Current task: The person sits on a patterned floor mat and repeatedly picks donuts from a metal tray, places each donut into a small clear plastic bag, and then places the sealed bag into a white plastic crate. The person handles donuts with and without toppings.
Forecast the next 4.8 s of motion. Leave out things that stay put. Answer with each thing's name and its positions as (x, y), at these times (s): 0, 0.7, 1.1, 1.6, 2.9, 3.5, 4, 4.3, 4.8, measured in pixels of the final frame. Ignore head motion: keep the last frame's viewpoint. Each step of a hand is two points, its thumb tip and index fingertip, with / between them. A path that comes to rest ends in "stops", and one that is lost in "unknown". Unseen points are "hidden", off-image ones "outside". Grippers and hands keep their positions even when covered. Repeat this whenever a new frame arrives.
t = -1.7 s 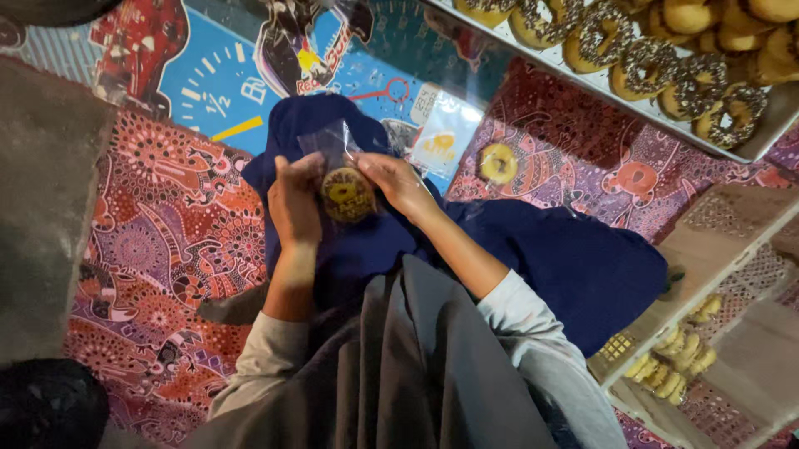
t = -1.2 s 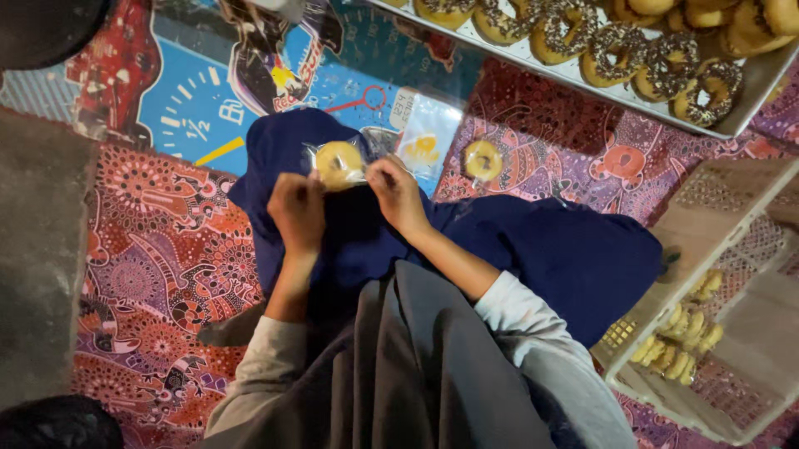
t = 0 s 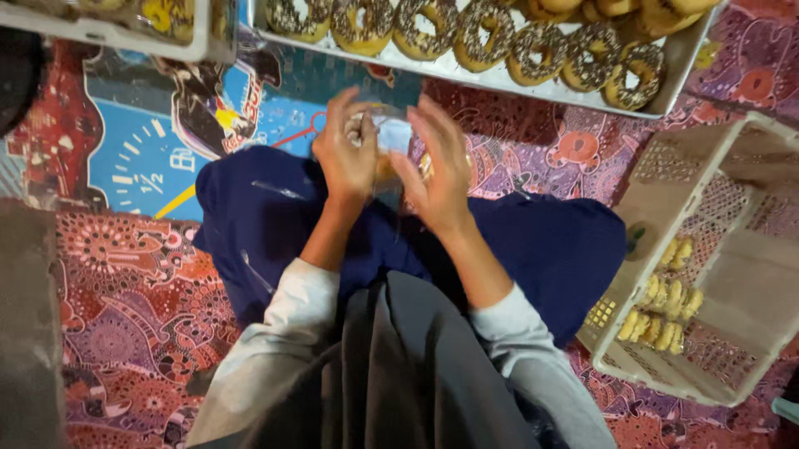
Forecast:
chocolate sprinkle donut: hidden outside outside (404, 125) (321, 209) (272, 260) (287, 245) (303, 250) (302, 207)
clear plastic bag with yellow logo: (385, 135) (355, 79) (326, 47) (299, 61) (306, 226) (250, 269) (271, 249) (289, 252) (299, 211)
left hand: (368, 116)/(358, 88) (326, 56)/(336, 52) (284, 40)/(323, 28) (258, 44)/(293, 15) (315, 200)/(314, 194) (269, 230)/(272, 219) (254, 240)/(249, 228) (262, 226)/(275, 221) (294, 223)/(293, 231)
right hand: (400, 154)/(405, 125) (501, 9)/outside (494, 1)/outside (409, 150)/(428, 83) (339, 193)/(345, 173) (282, 242)/(260, 227) (319, 236)/(305, 204) (315, 201)/(304, 203) (348, 201)/(348, 198)

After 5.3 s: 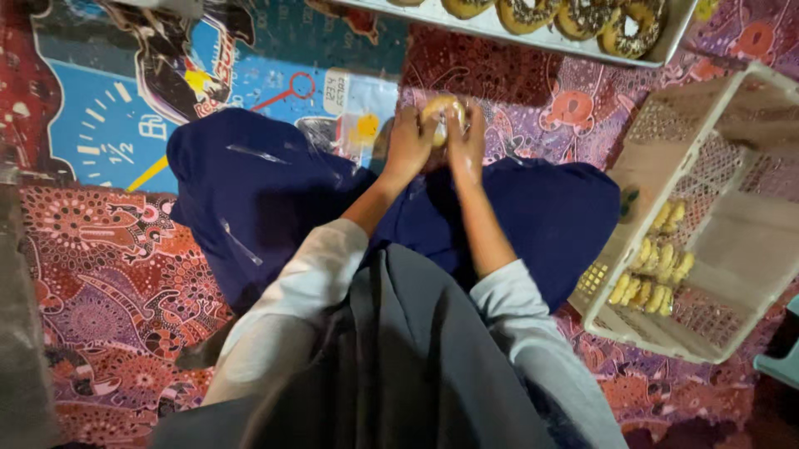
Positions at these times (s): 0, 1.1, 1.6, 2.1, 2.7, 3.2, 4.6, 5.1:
bagged yellow donut: (439, 130) (768, 254) (715, 235) stops
bagged sprinkle donut: (442, 123) (762, 249) (709, 233) stops
chocolate sprinkle donut: (444, 116) (739, 243) (692, 233) stops
chocolate sprinkle donut: hidden hidden hidden hidden hidden outside (334, 182) (278, 232)
clear plastic bag with yellow logo: (444, 116) (739, 243) (692, 233) stops
clear plastic bag with yellow logo: (366, 122) (379, 139) (371, 136) (416, 135) (465, 85) (397, 76) (332, 178) (271, 223)
left hand: (433, 113)/(421, 114) (361, 123)/(354, 100) (348, 114)/(348, 97) (420, 142)/(429, 133) (441, 142)/(447, 126) (359, 45)/(358, 41) (311, 172)/(319, 163) (274, 192)/(275, 177)
right hand: (451, 107)/(461, 96) (730, 243)/(759, 250) (681, 215)/(685, 216) (487, 147)/(513, 107) (445, 136)/(450, 94) outside (346, 168)/(346, 150) (282, 194)/(260, 172)

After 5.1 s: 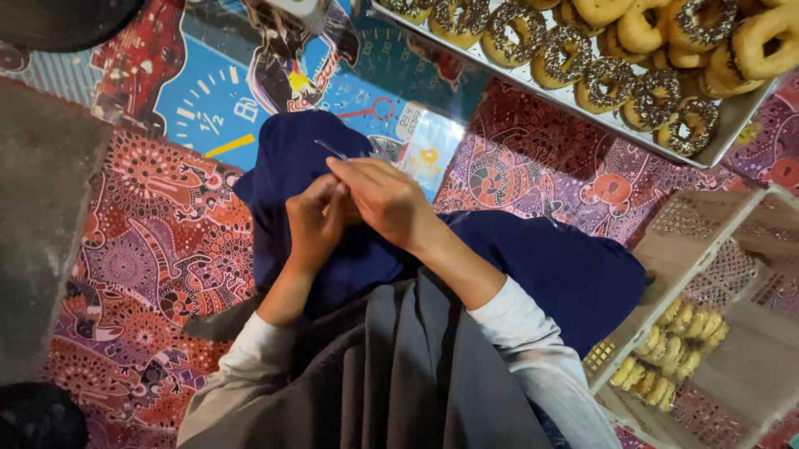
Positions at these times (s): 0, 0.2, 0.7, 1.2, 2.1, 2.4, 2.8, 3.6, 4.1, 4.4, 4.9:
chocolate sprinkle donut: (351, 210) (349, 198) (369, 200) (357, 177) (484, 167) stops
chocolate sprinkle donut: (513, 34) (513, 34) (513, 34) (513, 34) (513, 34) (513, 34) (513, 34) (447, 138) (429, 81) (376, 167) (333, 191)
clear plastic bag with yellow logo: (350, 200) (354, 186) (369, 194) (357, 175) (483, 169) stops
clear plastic bag with yellow logo: (429, 153) (429, 153) (429, 153) (429, 153) (451, 114) (450, 109) (440, 110) (393, 90) (429, 80) (376, 164) (328, 183)
left hand: (340, 183)/(343, 171) (331, 183)/(336, 171) (332, 173)/(352, 173) (334, 176)/(331, 186) (448, 132)/(442, 111) (428, 105)/(422, 85) (424, 126)/(410, 91) (340, 77)/(371, 71) (446, 160)/(414, 105) (370, 170)/(369, 164) (321, 171)/(323, 164)
right hand: (352, 184)/(342, 160) (392, 154)/(393, 126) (387, 170)/(361, 167) (377, 169)/(385, 177) (458, 120)/(458, 115) (470, 136)/(475, 121) (438, 159)/(436, 135) (455, 161)/(477, 111) (434, 118)/(456, 71) (395, 164)/(388, 146) (335, 178)/(325, 161)

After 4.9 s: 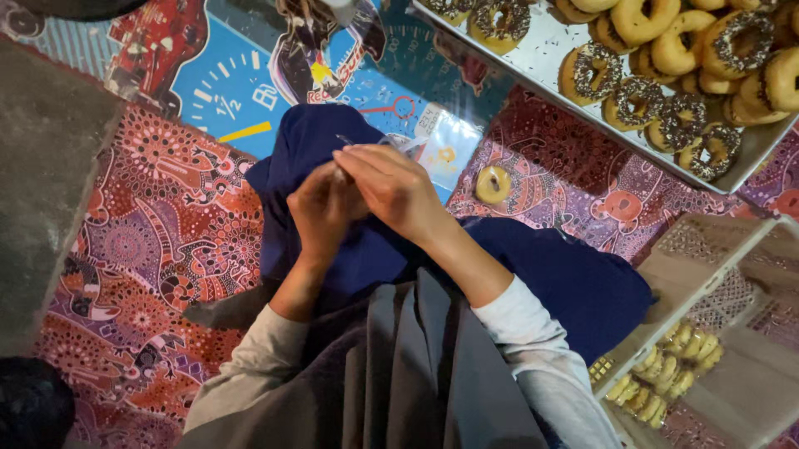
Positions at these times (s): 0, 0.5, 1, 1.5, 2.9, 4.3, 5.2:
chocolate sprinkle donut: (351, 193) (370, 172) (367, 174) (414, 174) (504, 185) stops
chocolate sprinkle donut: (499, 21) (499, 21) (499, 21) (499, 21) (499, 21) (429, 99) (359, 200)
clear plastic bag with yellow logo: (348, 185) (369, 163) (368, 169) (415, 172) (504, 186) stops
clear plastic bag with yellow logo: (447, 152) (447, 152) (447, 152) (447, 152) (454, 105) (414, 72) (362, 176)
left hand: (338, 173)/(340, 165) (341, 182)/(338, 169) (330, 174)/(334, 178) (396, 185)/(393, 187) (447, 128)/(430, 92) (391, 68)/(415, 33) (348, 170)/(358, 163)
right hand: (354, 180)/(346, 163) (378, 191)/(373, 166) (386, 161)/(378, 156) (426, 182)/(440, 170) (447, 151)/(454, 126) (430, 134)/(458, 82) (367, 187)/(370, 185)

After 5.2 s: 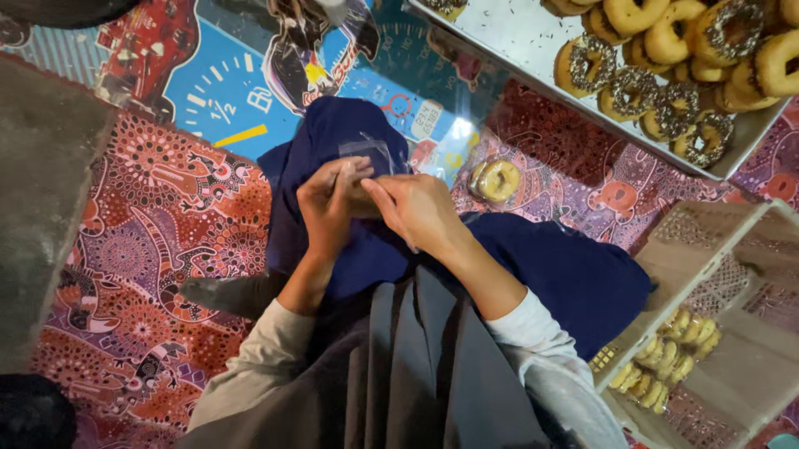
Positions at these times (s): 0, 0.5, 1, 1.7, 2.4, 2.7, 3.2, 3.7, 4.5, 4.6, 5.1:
chocolate sprinkle donut: (488, 182) (488, 182) (488, 182) (488, 182) (476, 190) (507, 207) (748, 306) hidden hidden hidden hidden
chocolate sprinkle donut: (498, 180) (498, 180) (498, 180) (498, 180) (479, 186) (512, 204) (734, 298) hidden hidden hidden hidden
chocolate sprinkle donut: (361, 197) (370, 181) (394, 182) (398, 175) (483, 181) (520, 201) (720, 293) hidden hidden hidden hidden
clear plastic bag with yellow logo: hidden hidden hidden hidden (478, 190) (510, 207) (744, 306) hidden hidden hidden hidden
clear plastic bag with yellow logo: (498, 180) (498, 180) (498, 180) (498, 180) (481, 186) (516, 204) (739, 298) hidden hidden hidden hidden
clear plastic bag with yellow logo: (362, 172) (373, 171) (391, 172) (392, 175) (481, 181) (516, 201) (725, 293) hidden hidden hidden hidden
clear plastic bag with yellow logo: hidden hidden hidden hidden hidden hidden (462, 122) (445, 117) (469, 120) (477, 123) (387, 73)
left hand: (348, 165)/(357, 158) (349, 163)/(355, 149) (361, 162)/(377, 157) (382, 191)/(378, 198) (468, 180)/(458, 175) (458, 167)/(460, 150) (451, 142)/(456, 122) (439, 128)/(440, 119) (447, 109)/(443, 79) (455, 114)/(459, 91) (364, 51)/(359, 44)
right hand: (368, 183)/(370, 181) (427, 140)/(427, 131) (414, 160)/(398, 146) (422, 187)/(424, 182) (492, 175)/(502, 178) (521, 204)/(514, 193) (719, 283)/(759, 308) (531, 281)/(525, 269) (507, 143)/(527, 118) (490, 146)/(494, 126) (454, 81)/(454, 63)

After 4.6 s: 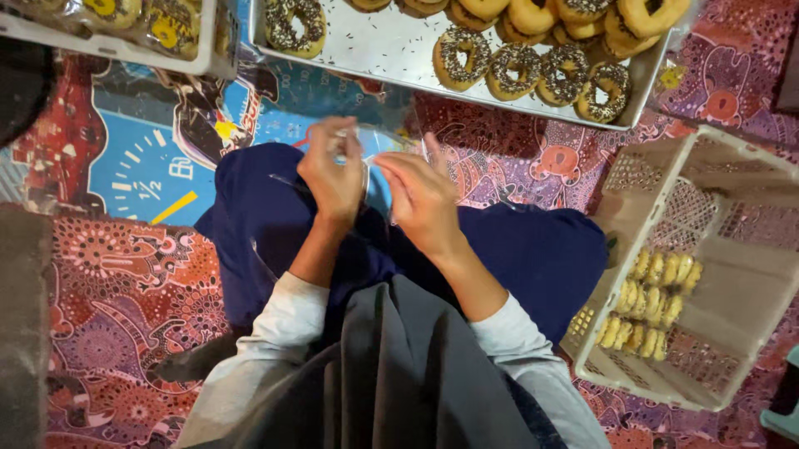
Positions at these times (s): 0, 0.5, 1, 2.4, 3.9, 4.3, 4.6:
chocolate sprinkle donut: (295, 25) (295, 25) (325, 26) (278, 232) (303, 240) (297, 242) (307, 238)
clear plastic bag with yellow logo: (372, 140) (274, 113) (255, 106) (279, 212) (303, 225) (298, 232) (307, 225)
left hand: (355, 134)/(347, 113) (243, 99)/(238, 93) (220, 98)/(234, 91) (259, 208)/(271, 200) (278, 206)/(285, 211) (259, 205)/(270, 207) (268, 206)/(276, 209)
right hand: (387, 159)/(384, 140) (344, 103)/(341, 85) (337, 81)/(345, 5) (285, 224)/(291, 219) (342, 187)/(336, 190) (361, 184)/(360, 168) (331, 212)/(331, 210)

